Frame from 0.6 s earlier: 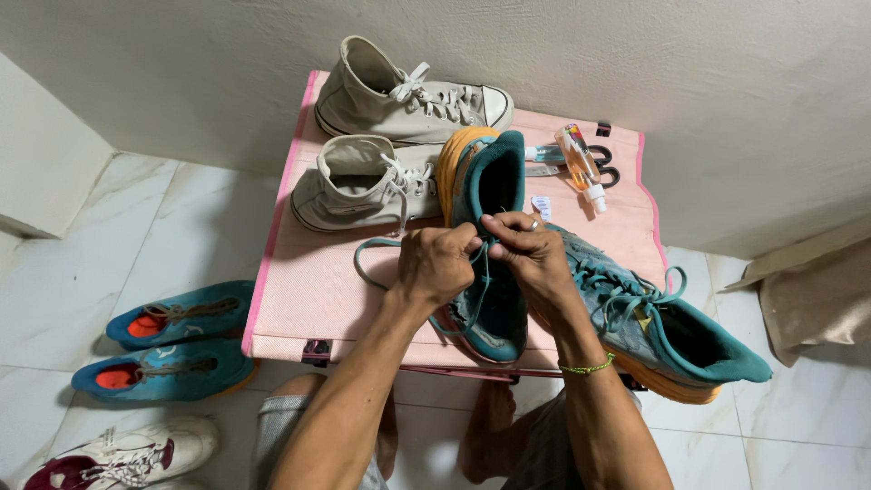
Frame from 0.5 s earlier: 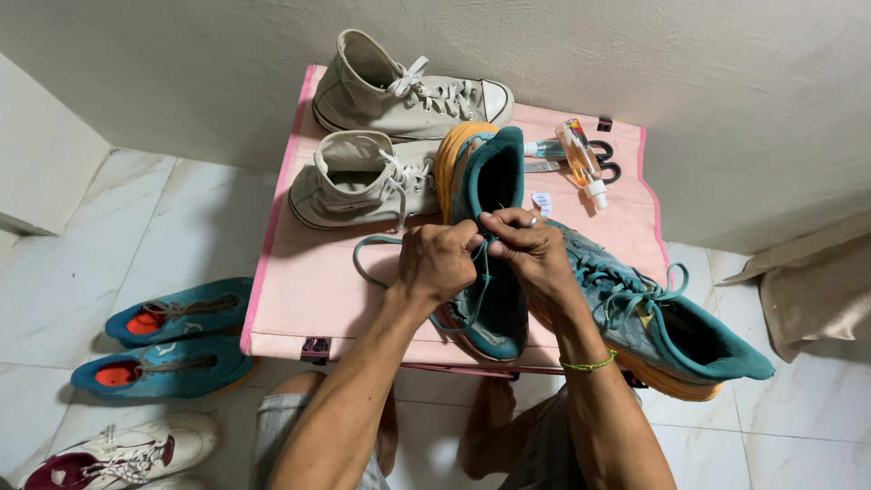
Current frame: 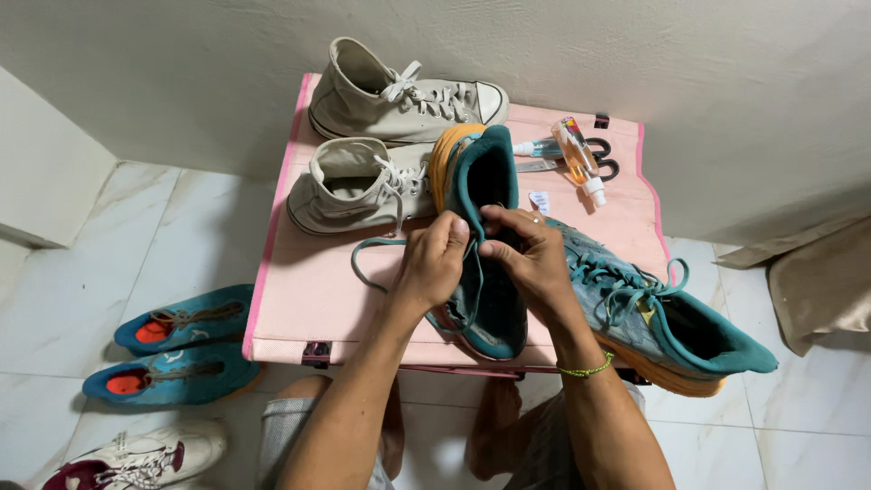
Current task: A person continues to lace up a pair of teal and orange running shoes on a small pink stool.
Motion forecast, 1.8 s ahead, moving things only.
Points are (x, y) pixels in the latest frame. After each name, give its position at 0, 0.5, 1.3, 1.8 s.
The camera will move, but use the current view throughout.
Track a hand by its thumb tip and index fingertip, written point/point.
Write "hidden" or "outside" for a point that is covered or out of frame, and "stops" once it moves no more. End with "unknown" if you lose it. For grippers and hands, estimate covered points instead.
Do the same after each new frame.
left hand: (459, 219)/(461, 241) (455, 219)/(442, 216) (453, 217)/(448, 220) (450, 220)/(437, 207)

